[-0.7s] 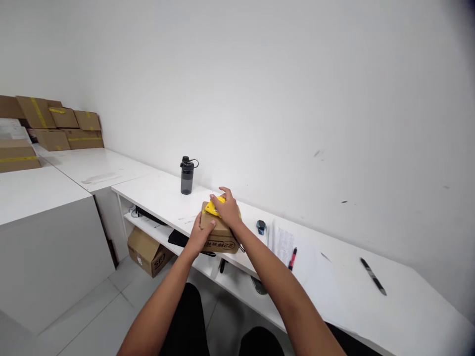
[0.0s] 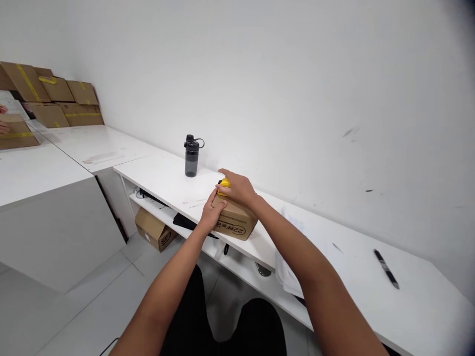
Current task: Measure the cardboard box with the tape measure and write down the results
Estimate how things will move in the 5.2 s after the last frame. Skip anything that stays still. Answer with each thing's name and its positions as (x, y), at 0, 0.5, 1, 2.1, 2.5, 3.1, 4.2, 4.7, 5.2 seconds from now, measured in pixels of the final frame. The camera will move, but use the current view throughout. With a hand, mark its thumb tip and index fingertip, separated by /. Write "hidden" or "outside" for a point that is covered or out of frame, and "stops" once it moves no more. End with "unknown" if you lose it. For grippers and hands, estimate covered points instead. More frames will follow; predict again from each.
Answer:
small cardboard box with yellow tape: (235, 219) (234, 217) (237, 211) (236, 211) (236, 209) (237, 206) stops
yellow tape measure: (224, 185) (238, 190) (275, 204) (269, 207) (262, 221) (261, 217) (263, 220) (265, 219) (267, 215)
right hand: (218, 186)/(218, 172) (232, 190)/(232, 175) (268, 200)/(272, 186) (274, 198)/(269, 202) (273, 215)/(264, 215) (273, 213)/(266, 215) (294, 214)/(270, 209) (283, 208)/(268, 207) (290, 209)/(272, 207)

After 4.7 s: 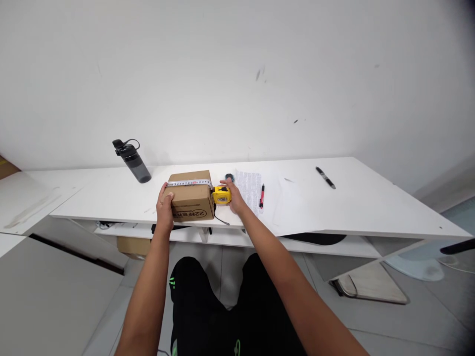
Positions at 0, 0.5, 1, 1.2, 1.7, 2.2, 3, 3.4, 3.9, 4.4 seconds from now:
yellow tape measure: (221, 195) (220, 190) (221, 188) (221, 188) (221, 193) (222, 192) (225, 189) (224, 183) (222, 178) (221, 180)
right hand: (230, 178)/(220, 182) (235, 175)/(222, 181) (229, 179)/(224, 180) (230, 178)/(222, 181) (229, 179)/(213, 191) (234, 177)/(217, 196) (241, 175)/(220, 190) (239, 174)/(225, 184) (229, 184)/(228, 185) (228, 184)/(227, 184)

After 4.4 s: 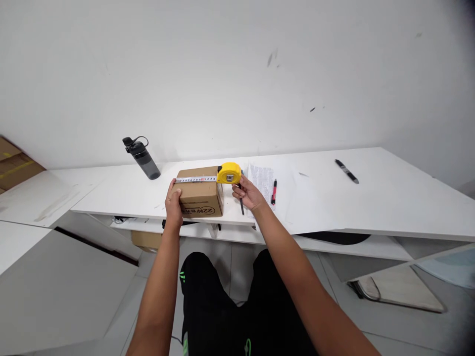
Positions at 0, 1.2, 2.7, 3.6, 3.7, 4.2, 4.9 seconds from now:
yellow tape measure: (229, 174) (228, 174) (194, 166) (200, 169) (199, 169) (194, 167) (192, 166)
left hand: (179, 189)/(175, 179) (179, 189)/(175, 179) (176, 194)/(174, 186) (176, 193)/(175, 184) (176, 193)/(175, 184) (177, 192)/(174, 184) (191, 195)/(178, 191)
right hand: (237, 179)/(235, 179) (237, 173)/(222, 182) (189, 174)/(192, 156) (198, 175)/(201, 158) (197, 175)/(200, 157) (192, 175)/(195, 160) (188, 168)/(192, 154)

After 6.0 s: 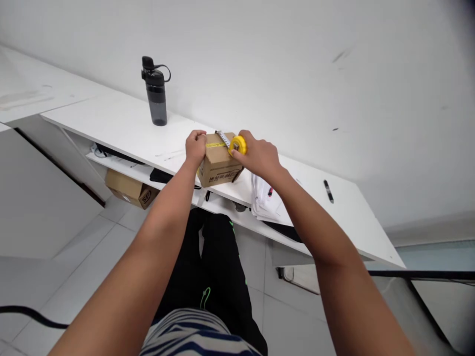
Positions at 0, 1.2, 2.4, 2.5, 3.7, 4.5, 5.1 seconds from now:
small cardboard box with yellow tape: (220, 161) hidden (207, 163) (207, 164) (204, 150) (208, 141) (208, 141)
yellow tape measure: (237, 145) (204, 130) (240, 139) (243, 141) (255, 191) (260, 170) (263, 166)
red and black pen: (271, 191) (271, 191) (271, 191) (271, 191) (271, 191) (283, 173) (284, 184)
right hand: (234, 149)/(240, 138) (203, 130)/(209, 118) (238, 148)/(232, 130) (241, 149)/(236, 132) (248, 193)/(257, 177) (281, 175)/(277, 175) (286, 175)/(282, 180)

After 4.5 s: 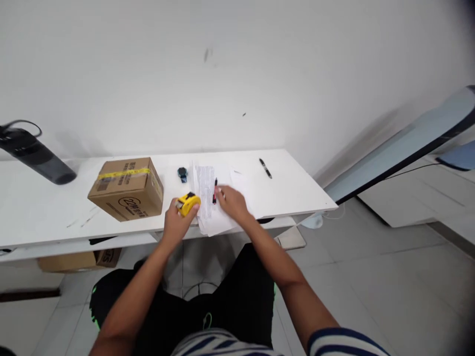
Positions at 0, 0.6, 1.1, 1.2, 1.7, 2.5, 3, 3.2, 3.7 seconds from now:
yellow tape measure: (189, 205) (198, 190) (194, 192) stops
red and black pen: (215, 191) (220, 203) (229, 206) stops
left hand: (197, 209)/(189, 206) (203, 194)/(192, 185) (198, 191)/(189, 183) (198, 191)/(190, 181) (197, 190)/(193, 179) (192, 187)/(190, 177) (192, 187)/(190, 178) stops
right hand: (211, 198)/(212, 194) (213, 198)/(215, 200) (211, 204)/(215, 214) (211, 205)/(215, 214) (211, 206)/(215, 215) (213, 205)/(217, 214) stops

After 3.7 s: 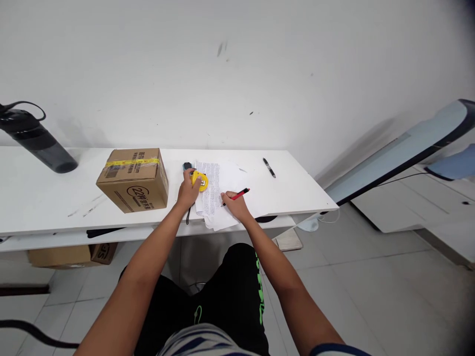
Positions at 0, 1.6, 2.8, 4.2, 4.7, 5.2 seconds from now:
small cardboard box with yellow tape: (134, 180) (134, 180) (144, 198) (146, 190) (148, 194) (148, 202)
yellow tape measure: (200, 182) (198, 180) (103, 156) (148, 162) (104, 153) (109, 160)
red and black pen: (236, 197) hidden (222, 189) stops
left hand: (199, 178)/(193, 171) (202, 180)/(188, 165) (111, 180)/(112, 179) (108, 179)/(106, 171) (117, 188)/(91, 186) (97, 162)/(105, 163)

